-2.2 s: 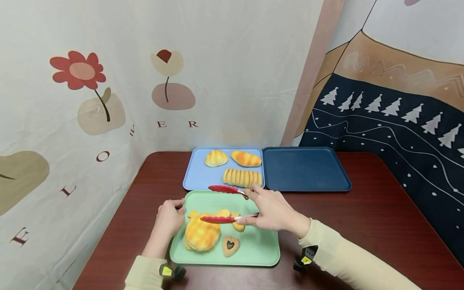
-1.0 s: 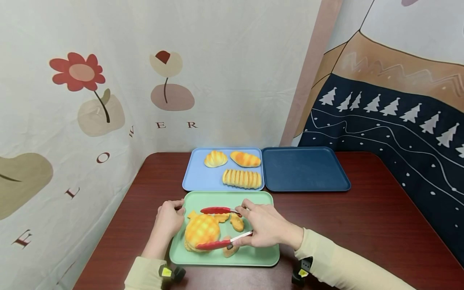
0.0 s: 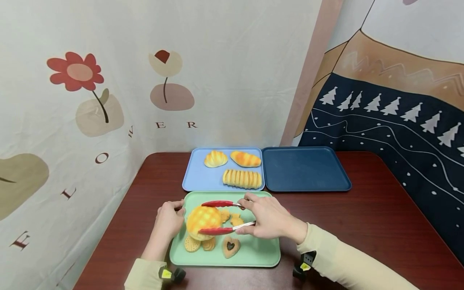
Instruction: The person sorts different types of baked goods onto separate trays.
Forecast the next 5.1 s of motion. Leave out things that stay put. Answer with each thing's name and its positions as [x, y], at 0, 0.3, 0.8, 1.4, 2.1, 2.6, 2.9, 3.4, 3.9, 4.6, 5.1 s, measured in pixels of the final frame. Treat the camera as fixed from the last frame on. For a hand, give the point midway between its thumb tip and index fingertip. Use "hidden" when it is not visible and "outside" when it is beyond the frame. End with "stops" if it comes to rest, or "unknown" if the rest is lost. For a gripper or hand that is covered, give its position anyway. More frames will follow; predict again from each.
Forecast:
red-tipped metal tongs: [235, 217] [235, 204] [233, 191] [230, 178] [228, 174] [229, 174] [228, 174] [227, 172] [228, 170] [239, 189] [247, 202]
round crosshatched bun: [204, 222] [205, 207] [205, 193] [205, 180] [207, 175] [208, 176] stops
right hand: [230, 220] [231, 206] [230, 192] [225, 179] [223, 176] [222, 177] [222, 177] [220, 173] [224, 171] [235, 191] [243, 205]

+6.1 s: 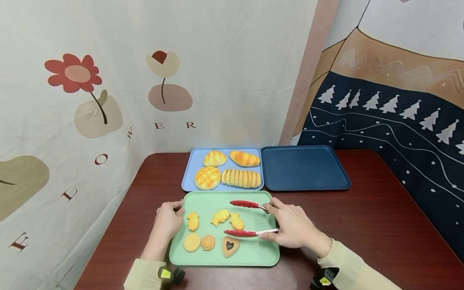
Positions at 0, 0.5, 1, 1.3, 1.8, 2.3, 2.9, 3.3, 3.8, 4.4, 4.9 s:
red-tipped metal tongs: [258, 220] [261, 221] [261, 221] [261, 221] [264, 215] [274, 200] [289, 187] [294, 185] [298, 184] [299, 185] [290, 186]
yellow fish-shaped cookie: [237, 222] [237, 222] [237, 222] [238, 220] [239, 214] [249, 196] [265, 181] [272, 179] [276, 179] stops
right hand: [254, 224] [257, 225] [258, 226] [259, 225] [261, 218] [272, 203] [285, 191] [290, 188] [294, 187] [295, 186] [286, 189]

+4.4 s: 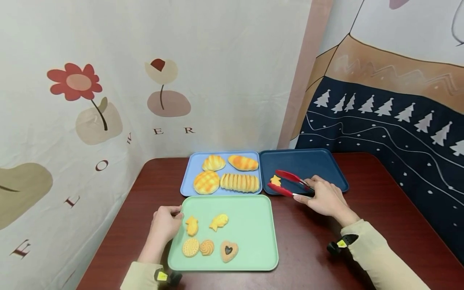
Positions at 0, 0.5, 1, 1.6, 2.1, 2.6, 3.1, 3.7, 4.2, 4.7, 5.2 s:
red-tipped metal tongs: [297, 188] [287, 189] [272, 194] [255, 205] [247, 217] [244, 219] [244, 221] [246, 218] [257, 209] [275, 197] [291, 188]
yellow fish-shaped cookie: [220, 222] [220, 222] [220, 222] [220, 222] [220, 222] [220, 222] [220, 220] [221, 218] [231, 207] [250, 191] [270, 181]
right hand: [293, 189] [284, 192] [268, 197] [251, 209] [243, 219] [241, 223] [240, 225] [243, 223] [254, 214] [273, 200] [289, 192]

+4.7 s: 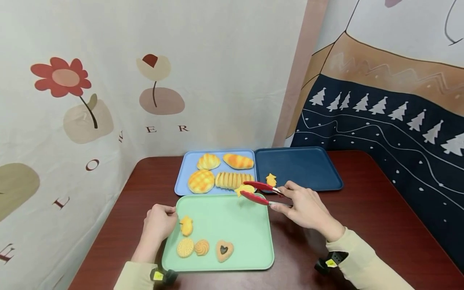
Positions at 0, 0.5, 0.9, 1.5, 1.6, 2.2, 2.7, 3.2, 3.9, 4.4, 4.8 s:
red-tipped metal tongs: [271, 196] [287, 187] [297, 185] [305, 185] [306, 185] [309, 186] [308, 186] [298, 191] [284, 202] [270, 213] [263, 225]
yellow fish-shaped cookie: [246, 190] [266, 180] [274, 177] [284, 177] [285, 177] stops
right hand: [269, 199] [285, 191] [293, 188] [303, 188] [304, 188] [306, 189] [306, 188] [296, 193] [280, 205] [266, 217] [259, 227]

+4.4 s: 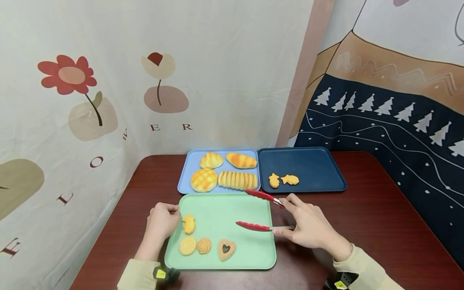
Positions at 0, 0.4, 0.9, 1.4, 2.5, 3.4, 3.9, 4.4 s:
red-tipped metal tongs: [273, 213] [265, 225] [259, 238] [256, 243] [265, 226] [290, 200] [303, 194] [317, 190]
heart cookie with dark center: [226, 249] [226, 249] [226, 249] [226, 249] [238, 226] [264, 194] [279, 186] [293, 181]
right hand: [268, 217] [261, 227] [255, 241] [252, 246] [261, 231] [287, 203] [300, 197] [314, 192]

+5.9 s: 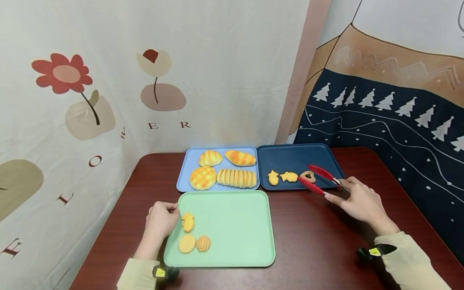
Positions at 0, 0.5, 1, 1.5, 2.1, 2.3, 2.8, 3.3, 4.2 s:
red-tipped metal tongs: [329, 186] [313, 187] [293, 192] [272, 200] [253, 209] [247, 214] [233, 228] [231, 235] [231, 239]
right hand: [326, 188] [310, 188] [289, 193] [268, 202] [248, 211] [243, 215] [229, 230] [226, 238] [226, 242]

